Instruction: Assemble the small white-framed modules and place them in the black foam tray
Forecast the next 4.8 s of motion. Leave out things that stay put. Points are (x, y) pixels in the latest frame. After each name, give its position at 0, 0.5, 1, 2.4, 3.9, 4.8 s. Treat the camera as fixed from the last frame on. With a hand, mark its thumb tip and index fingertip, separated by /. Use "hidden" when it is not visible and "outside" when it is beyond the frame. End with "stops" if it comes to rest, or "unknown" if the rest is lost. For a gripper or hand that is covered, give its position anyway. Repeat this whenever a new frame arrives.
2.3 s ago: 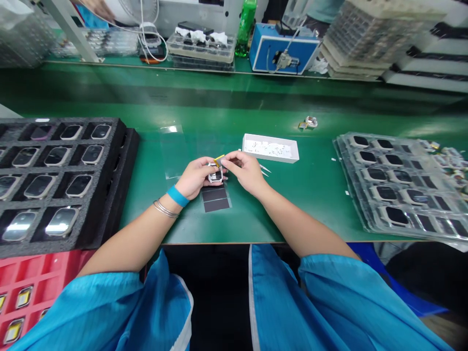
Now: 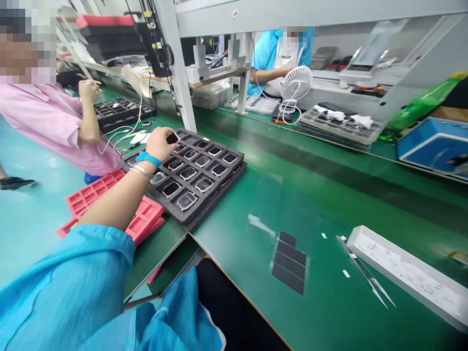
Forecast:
white-framed module with yellow-edged battery: hidden hidden (371, 257) (328, 246) (340, 253) (331, 255)
left hand: (177, 146)/(175, 136) (168, 146)/(163, 133) (169, 147)/(161, 137) (167, 147)/(161, 136) (173, 138)/(163, 140) (321, 258)/(331, 234)

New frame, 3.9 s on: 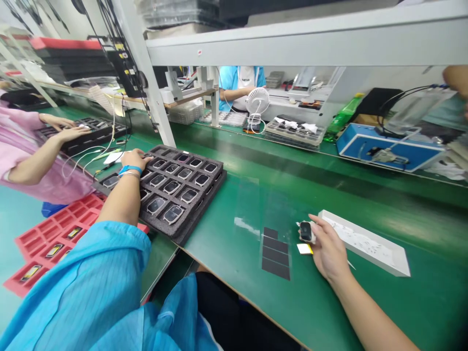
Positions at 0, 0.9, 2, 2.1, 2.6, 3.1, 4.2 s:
white-framed module with yellow-edged battery: (306, 232) (295, 228) (288, 225) (288, 224) (287, 223) (286, 219) (297, 241)
left hand: (154, 154)/(143, 157) (297, 242)/(302, 220) (293, 242)/(293, 218) (294, 242)/(293, 218) (293, 240)/(292, 217) (288, 223)/(288, 207) (296, 243)/(302, 231)
right hand: (311, 223)/(309, 216) (289, 228)/(301, 220) (291, 234)/(288, 233) (290, 234)/(288, 234) (304, 230)/(301, 233) (316, 224)/(310, 219) (307, 233)/(299, 226)

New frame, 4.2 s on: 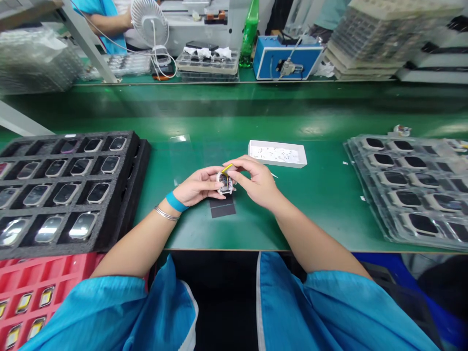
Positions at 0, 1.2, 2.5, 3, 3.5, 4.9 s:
white-framed module with yellow-edged battery: (225, 183) (205, 174) (209, 175) (214, 183) (213, 181) (218, 182)
left hand: (224, 186)/(230, 171) (207, 169)/(206, 166) (213, 170)/(212, 165) (221, 177)/(221, 174) (218, 176)/(218, 172) (226, 185)/(225, 174)
right hand: (228, 172)/(223, 168) (218, 181)/(216, 180) (221, 176)/(226, 177) (218, 181)/(223, 181) (222, 176)/(227, 177) (225, 170)/(223, 171)

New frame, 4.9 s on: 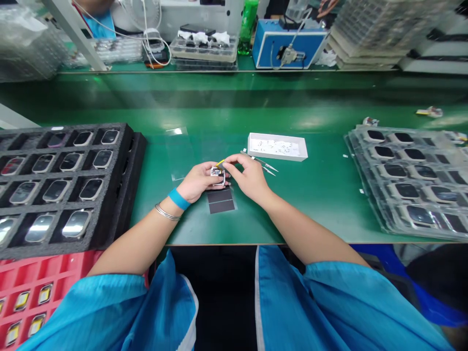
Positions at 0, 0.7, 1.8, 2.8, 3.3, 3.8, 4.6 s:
white-framed module with yellow-edged battery: (217, 176) (215, 171) (209, 158) (7, 132) hidden hidden hidden
white-framed module with yellow-edged battery: (371, 122) (371, 122) (371, 122) (371, 122) (371, 122) (368, 114) (356, 107)
left hand: (225, 179)/(225, 167) (216, 165)/(220, 160) (211, 153)/(212, 146) (38, 139)/(13, 126) unknown
right hand: (225, 164)/(223, 165) (218, 172)/(213, 176) (222, 163)/(225, 142) (221, 169)/(222, 164) (221, 170)/(215, 166) (331, 105)/(335, 94) (332, 113)/(335, 101)

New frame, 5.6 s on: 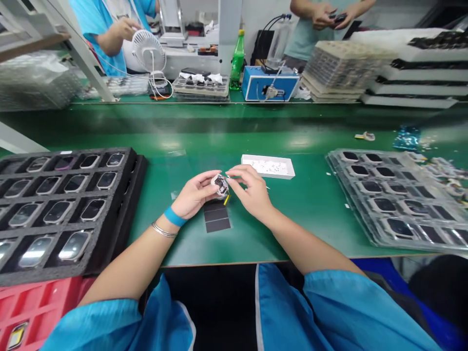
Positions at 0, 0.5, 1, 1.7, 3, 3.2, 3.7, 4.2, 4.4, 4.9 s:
white-framed module with yellow-edged battery: (220, 185) (224, 189) (222, 190) (219, 185) (218, 186) (219, 187) (218, 187) (223, 196) (222, 196) (224, 193)
left hand: (221, 188)/(221, 173) (226, 196)/(220, 182) (224, 196)/(218, 181) (224, 197)/(214, 177) (219, 191)/(214, 175) (220, 193)/(216, 177) (221, 192)/(216, 177) (223, 198)/(222, 184) (223, 199)/(223, 184) (221, 195)/(222, 182)
right hand: (228, 181)/(224, 176) (227, 183)/(224, 187) (226, 185)/(221, 189) (222, 190)/(221, 190) (265, 156)/(259, 157) (230, 179)/(227, 179) (224, 185)/(222, 191) (223, 187)/(221, 192) (222, 189)/(222, 192) (223, 185)/(218, 174)

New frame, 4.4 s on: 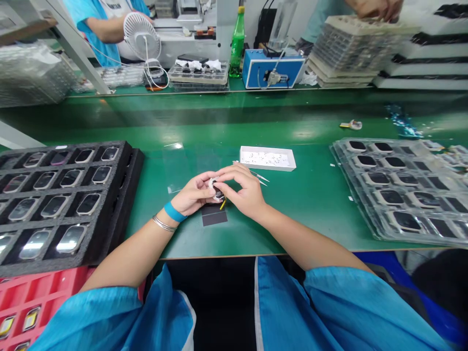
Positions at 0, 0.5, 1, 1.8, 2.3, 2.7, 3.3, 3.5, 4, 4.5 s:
white-framed module with yellow-edged battery: (216, 189) (217, 185) (212, 180) (195, 173) (195, 180) (195, 182) (196, 182) (200, 184) (204, 189) (205, 188)
left hand: (217, 192)/(219, 177) (215, 188)/(217, 175) (212, 182)/(213, 172) (198, 170)/(199, 168) (199, 176)/(197, 174) (200, 177)/(198, 175) (200, 176)/(199, 174) (205, 178)/(206, 175) (212, 183)/(213, 180) (211, 182)/(211, 180)
right hand: (216, 181)/(216, 184) (217, 178)/(213, 166) (223, 176)/(222, 168) (213, 172)/(211, 167) (206, 189)/(206, 190) (206, 188)/(207, 190) (210, 185)/(212, 188) (210, 183)/(216, 184) (206, 187)/(215, 182) (209, 186)/(212, 186)

